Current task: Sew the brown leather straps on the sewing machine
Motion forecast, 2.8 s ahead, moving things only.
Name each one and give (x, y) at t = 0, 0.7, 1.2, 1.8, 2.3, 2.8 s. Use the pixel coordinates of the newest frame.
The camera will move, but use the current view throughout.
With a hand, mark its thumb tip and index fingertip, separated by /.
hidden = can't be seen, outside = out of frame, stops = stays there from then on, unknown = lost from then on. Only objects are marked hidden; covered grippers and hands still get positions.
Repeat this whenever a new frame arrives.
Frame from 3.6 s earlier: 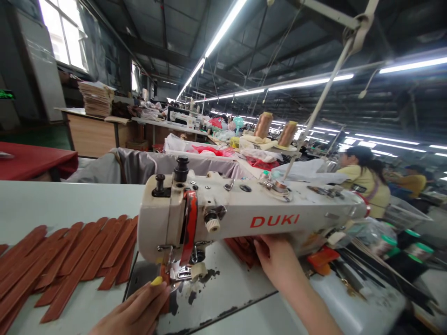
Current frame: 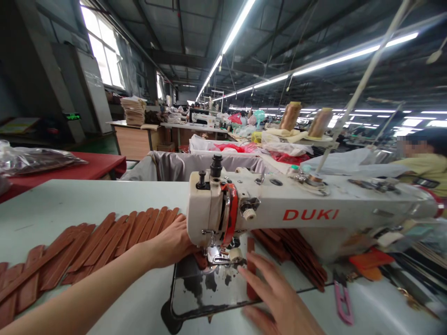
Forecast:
brown leather strap: hidden (200, 291) (205, 293) (203, 266) (201, 256) (194, 248)
brown leather strap: (251, 267) (251, 263) (251, 263) (250, 281) (229, 289) (206, 296)
right hand: (251, 299)/(242, 278) (197, 323)/(201, 327) unknown

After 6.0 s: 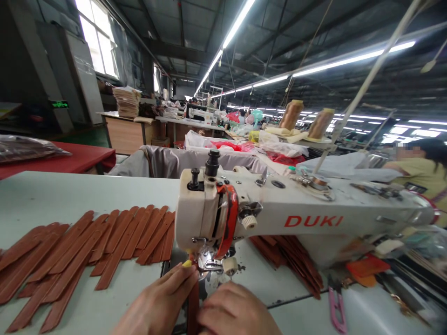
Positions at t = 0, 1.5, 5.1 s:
left hand: (184, 296)/(206, 277) (174, 249)/(186, 256) unknown

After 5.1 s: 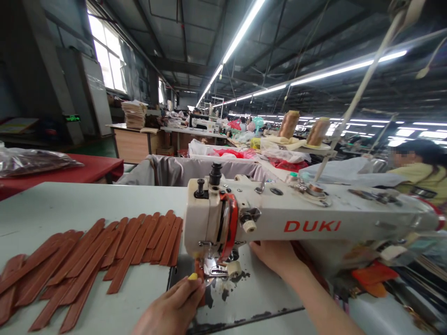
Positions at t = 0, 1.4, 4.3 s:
right hand: (253, 238)/(248, 228) (203, 328)/(195, 323) (200, 328)/outside

